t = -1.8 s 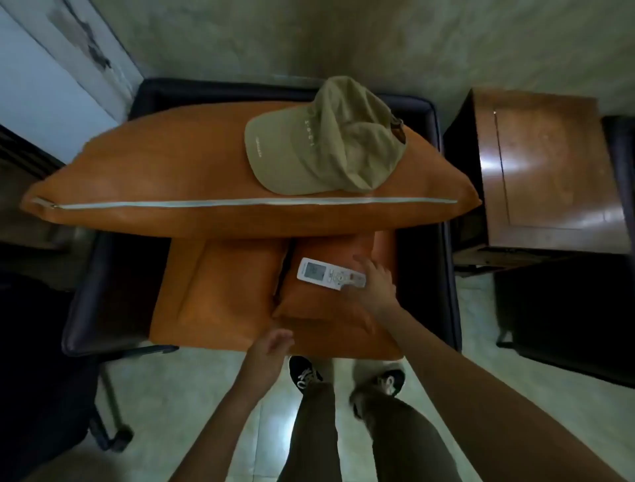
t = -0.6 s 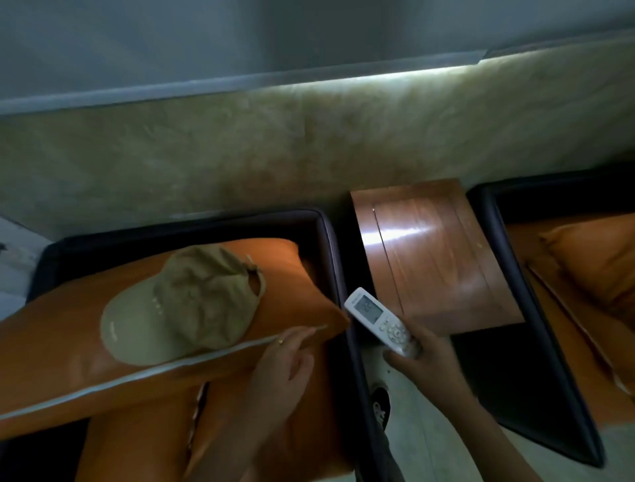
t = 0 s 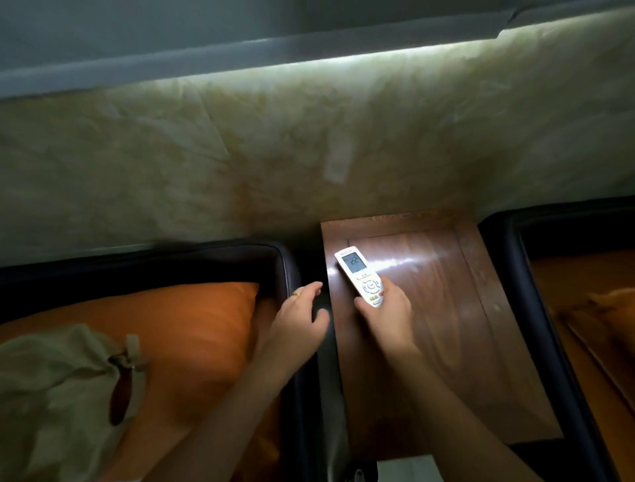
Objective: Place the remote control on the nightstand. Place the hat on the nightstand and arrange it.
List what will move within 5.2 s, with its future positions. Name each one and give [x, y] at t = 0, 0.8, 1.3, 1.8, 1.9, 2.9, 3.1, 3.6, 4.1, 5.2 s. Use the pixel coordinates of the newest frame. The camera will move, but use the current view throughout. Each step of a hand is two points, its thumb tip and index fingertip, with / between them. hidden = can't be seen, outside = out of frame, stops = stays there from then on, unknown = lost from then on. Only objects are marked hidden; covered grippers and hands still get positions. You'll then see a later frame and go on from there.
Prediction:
white remote control: [361, 276] [351, 247] stops
khaki baseball cap: [55, 407] [55, 407] [55, 407] [55, 407] [55, 407] [34, 411] [73, 405] [359, 335] [431, 273] [410, 238]
left hand: [321, 308]/[319, 280] [332, 286]/[327, 262] [327, 298]/[325, 272] [252, 441]/[269, 407] outside/[186, 445] outside outside [269, 370]/[263, 336] [430, 248]/[430, 217] [391, 219]/[388, 218]
right hand: [359, 302]/[371, 282] [342, 271]/[365, 258] [336, 276]/[359, 266] [303, 340]/[301, 322] [248, 351]/[247, 329] outside [29, 441]/[17, 385] [400, 336]/[383, 295] [456, 241]/[435, 232] [442, 222]/[442, 217]

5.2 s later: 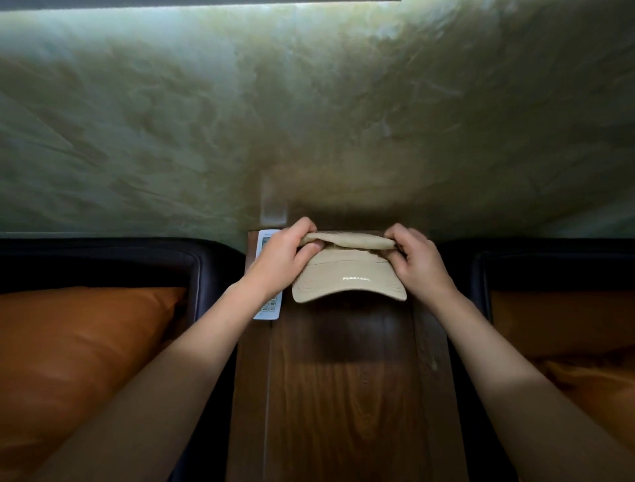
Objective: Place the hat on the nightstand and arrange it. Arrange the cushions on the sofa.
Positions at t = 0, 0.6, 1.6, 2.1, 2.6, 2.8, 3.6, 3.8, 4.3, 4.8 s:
khaki baseball cap: [349, 264] [343, 283] [344, 280] [346, 261] stops
large orange cushion: [60, 363] [60, 363] [60, 363] [60, 363] [60, 363] [60, 363] [60, 363] [60, 363] [60, 363] [86, 314]
left hand: [319, 243]/[314, 242] [318, 251]/[322, 242] [346, 313]/[329, 265] [351, 293]/[326, 247] [321, 329]/[306, 283] [273, 379]/[257, 321] outside outside outside outside
right hand: [386, 252]/[386, 247] [382, 250]/[380, 241] [351, 305]/[372, 262] [361, 280]/[374, 240] [365, 321]/[380, 277] [336, 356]/[357, 313] outside outside outside outside

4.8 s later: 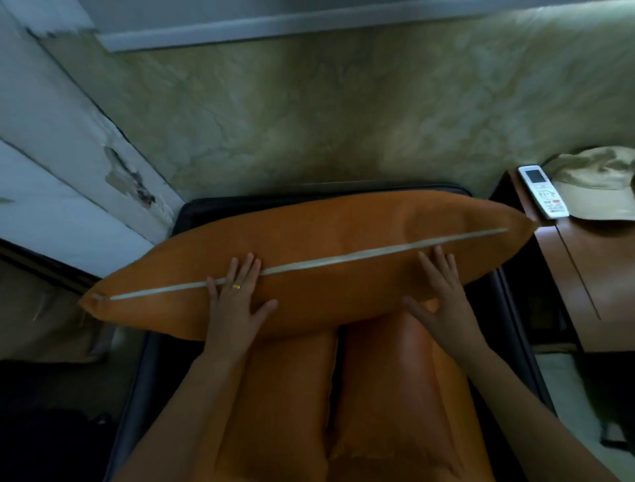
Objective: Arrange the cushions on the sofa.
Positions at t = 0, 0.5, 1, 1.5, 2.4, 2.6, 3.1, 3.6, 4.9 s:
large orange cushion: [317, 263] [315, 241] [314, 240] [317, 228] stops
small orange cushion: [392, 393] [392, 393] [392, 393] [392, 393] [392, 393] [390, 370] [413, 384] [442, 385] [461, 400]
left hand: [276, 298]/[255, 257] [258, 236]/[239, 208] [173, 237]/[130, 225] [174, 199]/[153, 183] [328, 364]/[323, 329] [378, 374]/[355, 341] [411, 397]/[375, 356] [439, 426]/[404, 371] [466, 326]/[474, 284]
right hand: [402, 299]/[422, 252] [388, 223]/[398, 194] [428, 174]/[466, 149] [462, 150]/[471, 124] [404, 354]/[420, 331] [410, 365]/[431, 345] [438, 381]/[463, 357] [465, 429]/[496, 393] outside

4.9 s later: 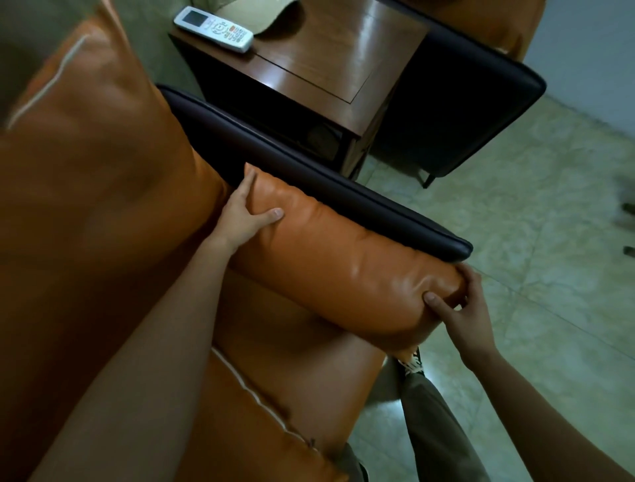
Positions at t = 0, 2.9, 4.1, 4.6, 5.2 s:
small orange cushion: [337, 268] [311, 244] stops
small orange cushion: [243, 432] [241, 476] outside outside outside
left hand: [283, 210]/[253, 168] outside outside outside outside
right hand: [425, 295]/[453, 262] outside/[160, 436] outside outside outside

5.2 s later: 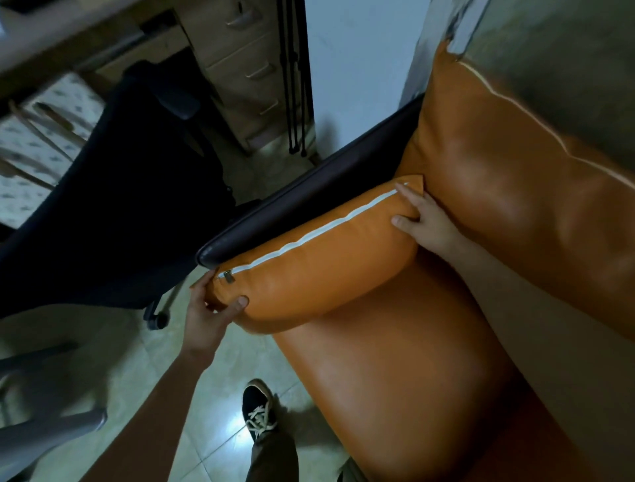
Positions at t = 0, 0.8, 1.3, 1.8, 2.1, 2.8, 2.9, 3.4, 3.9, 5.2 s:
large orange cushion: [536, 189] [536, 189] [536, 189] [536, 189] [536, 189] [577, 242] [574, 241] [561, 245] [556, 243] [533, 247]
left hand: [246, 301]/[220, 270] [247, 307]/[215, 268] [252, 301]/[227, 263] [379, 232]/[371, 197] [508, 195]/[528, 144] [500, 115]/[482, 64] [494, 114]/[483, 68] [484, 108]/[479, 75] [485, 80]/[480, 71] [567, 174]/[576, 157]
right hand: [393, 218]/[396, 184] [365, 184]/[366, 163] [360, 186]/[365, 164] [551, 246]/[552, 223] outside outside outside outside outside outside

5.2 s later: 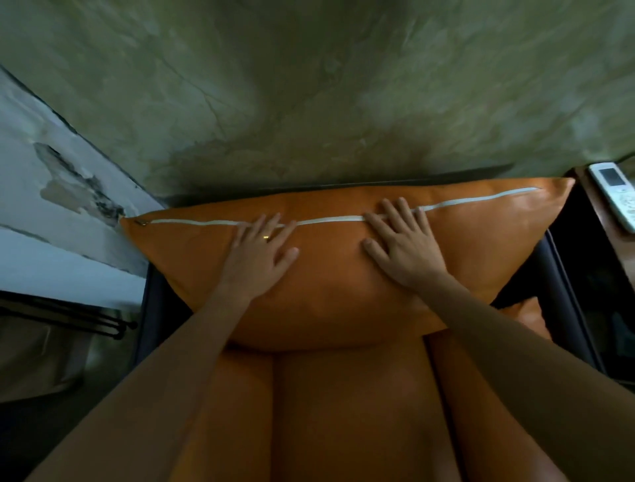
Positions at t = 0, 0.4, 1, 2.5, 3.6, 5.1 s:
large orange cushion: [342, 266] [334, 265] [322, 249] stops
left hand: [296, 247]/[292, 220] [250, 247]/[239, 221] [506, 373]/[540, 349] [448, 401]/[455, 368] outside outside
right hand: [367, 239]/[370, 211] [419, 241]/[429, 210] [556, 443]/[592, 415] outside [179, 419]/[163, 375] [170, 397]/[154, 370]

